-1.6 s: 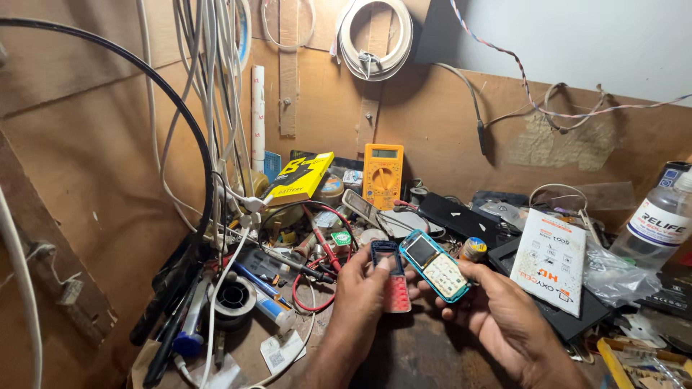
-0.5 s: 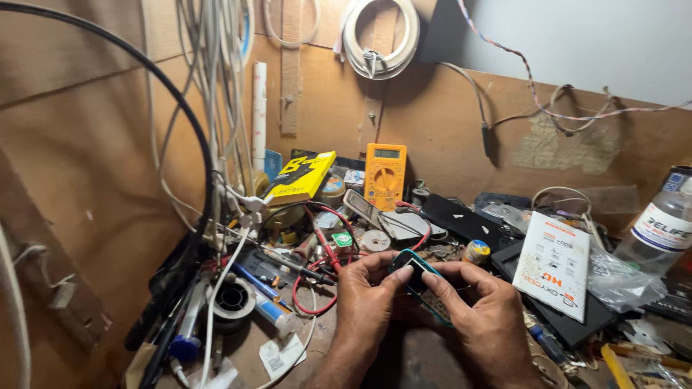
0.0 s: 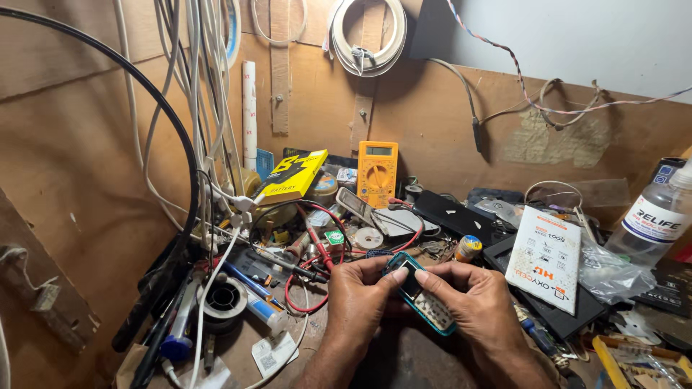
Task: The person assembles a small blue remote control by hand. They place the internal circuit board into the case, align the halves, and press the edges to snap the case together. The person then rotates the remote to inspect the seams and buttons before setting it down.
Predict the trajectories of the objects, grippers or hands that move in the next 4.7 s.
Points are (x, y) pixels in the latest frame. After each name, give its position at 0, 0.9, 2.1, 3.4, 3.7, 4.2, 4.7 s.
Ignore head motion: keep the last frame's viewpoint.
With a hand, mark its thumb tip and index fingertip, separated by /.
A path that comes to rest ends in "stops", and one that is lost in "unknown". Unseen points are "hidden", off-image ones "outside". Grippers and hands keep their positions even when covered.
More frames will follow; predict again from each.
blue plastic back casing: (421, 293) (420, 287) (340, 256) (388, 280) (391, 282) (387, 281) (382, 272)
dark front cover with red keypad: hidden hidden (386, 284) (448, 260) (441, 260) (400, 273) (395, 273)
circuit board with screen: (422, 294) (421, 288) (341, 257) (389, 281) (391, 282) (385, 271) hidden
left hand: (402, 271)/(405, 263) (401, 261)/(403, 254) (329, 232)/(318, 228) (391, 253)/(392, 248) (392, 255)/(391, 248) (343, 242)/(377, 244) (347, 245)/(374, 240)
right hand: (423, 277)/(418, 275) (439, 270)/(420, 275) (374, 285)/(401, 274) (467, 250)/(441, 246) (454, 254)/(440, 244) (395, 281)/(406, 250) (383, 283)/(393, 252)

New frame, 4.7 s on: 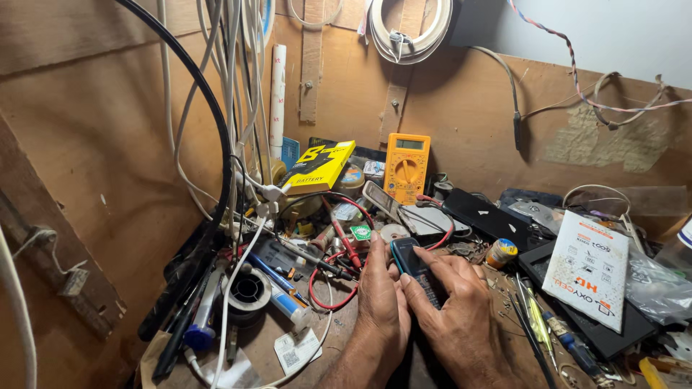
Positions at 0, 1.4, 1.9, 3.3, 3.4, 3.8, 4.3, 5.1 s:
blue plastic back casing: (404, 270) (433, 262) (426, 270) (440, 277) (439, 277) (431, 280) (429, 279) (425, 284)
left hand: (369, 240)/(397, 237) (414, 244)/(420, 231) (418, 254)/(419, 248) (426, 272)/(429, 256) (425, 271)/(428, 257) (422, 279)/(423, 263) (422, 276)/(428, 258) (419, 280)/(425, 266)
right hand: (406, 282)/(418, 251) (435, 270)/(436, 252) (438, 274)/(438, 262) (444, 275)/(443, 262) (443, 275)/(443, 263) (431, 285)/(434, 268) (440, 275)/(442, 262) (436, 281)/(435, 269)

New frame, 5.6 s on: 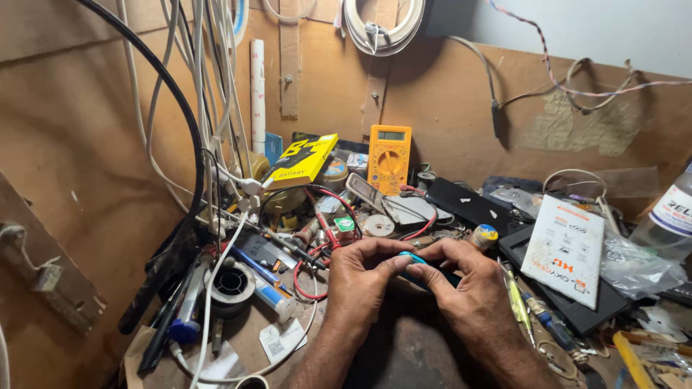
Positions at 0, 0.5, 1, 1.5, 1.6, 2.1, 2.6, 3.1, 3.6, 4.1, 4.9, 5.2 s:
blue plastic back casing: (416, 264) (417, 265) (431, 267) (422, 260) (420, 259) (416, 265) (414, 258) (425, 257) (414, 270) (411, 256) (419, 258) (410, 260)
left hand: (408, 259)/(410, 250) (410, 266)/(411, 256) (404, 252)/(414, 243) (418, 265)/(420, 250) (416, 265)/(418, 250) (404, 261)/(407, 248) (407, 250)/(403, 233) (397, 260)/(414, 244) (399, 270)/(414, 262) (385, 243)/(388, 232) (411, 266)/(408, 249) (409, 263)/(404, 257)
right hand: (414, 269)/(419, 257) (416, 272)/(419, 261) (415, 266)/(423, 251) (429, 263)/(435, 257) (428, 263)/(432, 258) (425, 261)/(432, 259) (431, 251)/(433, 236) (430, 267)/(430, 254) (418, 276)/(423, 262) (432, 263)/(429, 237) (429, 264)/(424, 257) (427, 262)/(420, 266)

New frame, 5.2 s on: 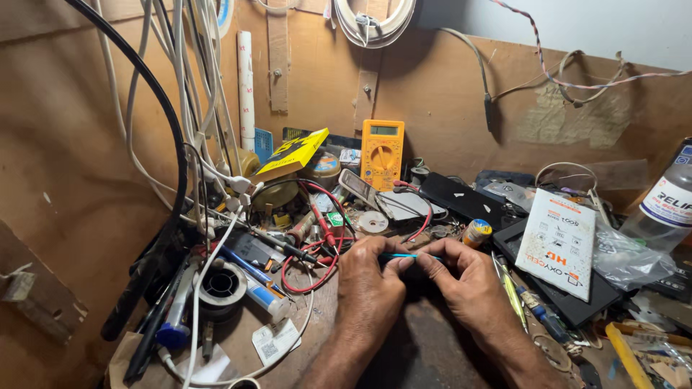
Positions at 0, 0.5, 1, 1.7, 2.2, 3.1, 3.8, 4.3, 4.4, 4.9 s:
blue plastic back casing: (404, 256) (406, 257) (405, 261) (432, 251) (395, 254) (391, 254) (384, 245) (395, 257) (401, 257) (401, 264)
dark front cover with red keypad: (409, 267) (406, 265) (407, 271) (419, 278) (412, 270) (398, 256) (390, 254) (397, 270) hidden hidden
left hand: (403, 259)/(398, 253) (404, 260)/(396, 253) (401, 266)/(392, 260) (413, 258)/(425, 260) (398, 249)/(383, 225) (396, 248)/(381, 221) (393, 250)/(370, 218) (390, 241)/(376, 230) (394, 240)/(383, 236) (401, 261)/(399, 251)
right hand: (421, 258)/(414, 261) (422, 257)/(414, 259) (423, 255)/(418, 264) (454, 237)/(433, 240) (409, 269)/(403, 247) (410, 269)/(404, 228) (399, 273)/(395, 245) (405, 270)/(399, 247) (405, 265)/(405, 247) (413, 271)/(415, 260)

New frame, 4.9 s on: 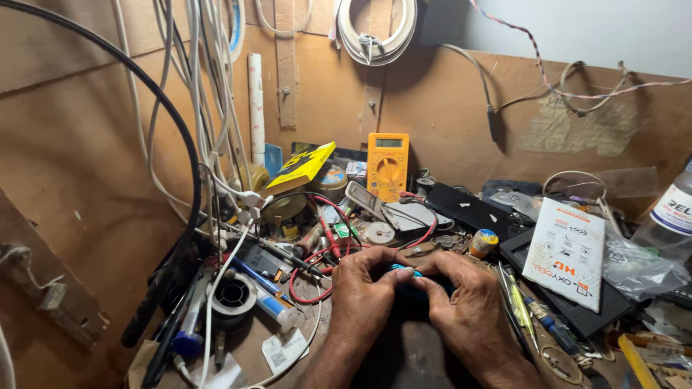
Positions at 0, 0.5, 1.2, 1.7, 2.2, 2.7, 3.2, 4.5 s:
blue plastic back casing: (409, 274) (416, 278) (417, 283) (420, 282) (421, 277) (426, 287) (410, 266) (419, 276)
left hand: (408, 271)/(407, 261) (403, 270)/(400, 262) (413, 283)/(412, 276) (409, 278)/(405, 273) (407, 264)/(397, 251) (389, 260)/(385, 241) (404, 249)/(383, 224) (400, 239)/(404, 231)
right hand: (421, 282)/(422, 270) (418, 283)/(421, 265) (423, 287)/(423, 280) (429, 287)/(439, 279) (421, 287)/(425, 270) (453, 265)/(428, 266) (436, 285)/(413, 271) (427, 281)/(412, 264)

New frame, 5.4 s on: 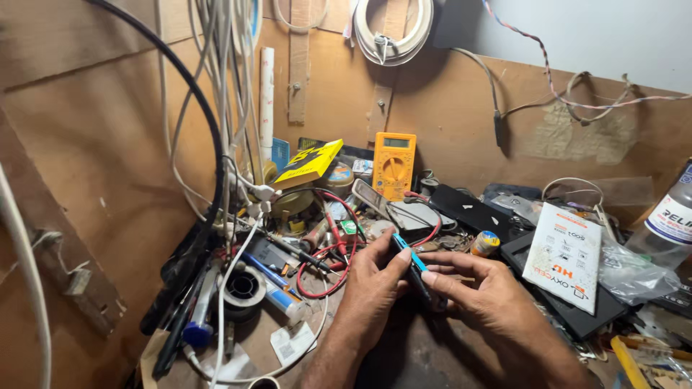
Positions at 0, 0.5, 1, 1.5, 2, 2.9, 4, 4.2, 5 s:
blue plastic back casing: (414, 258) (438, 262) (409, 259) (417, 257) (436, 245) (434, 253) stops
dark front cover with red keypad: (416, 277) (396, 271) (403, 287) (404, 285) (393, 292) (396, 291) (399, 272) (398, 272) (392, 275)
circuit board with screen: hidden (436, 261) (407, 269) (414, 266) (400, 268) (407, 271) (431, 261) (421, 263) (405, 272)
left hand: (408, 252)/(400, 227) (383, 249)/(386, 229) (389, 242)/(395, 227) (411, 263)/(393, 233) (390, 253)/(384, 225) (381, 243)/(391, 227) (380, 252)/(382, 230) (369, 237)/(381, 229) (376, 247)/(382, 221)
right hand: (433, 276)/(420, 263) (464, 253)/(440, 249) (431, 285)/(417, 263) (437, 264)/(425, 255) (452, 260)/(456, 252) (395, 288)/(412, 254) (416, 271)/(435, 250) (412, 275)/(426, 248) (398, 285)/(409, 256)

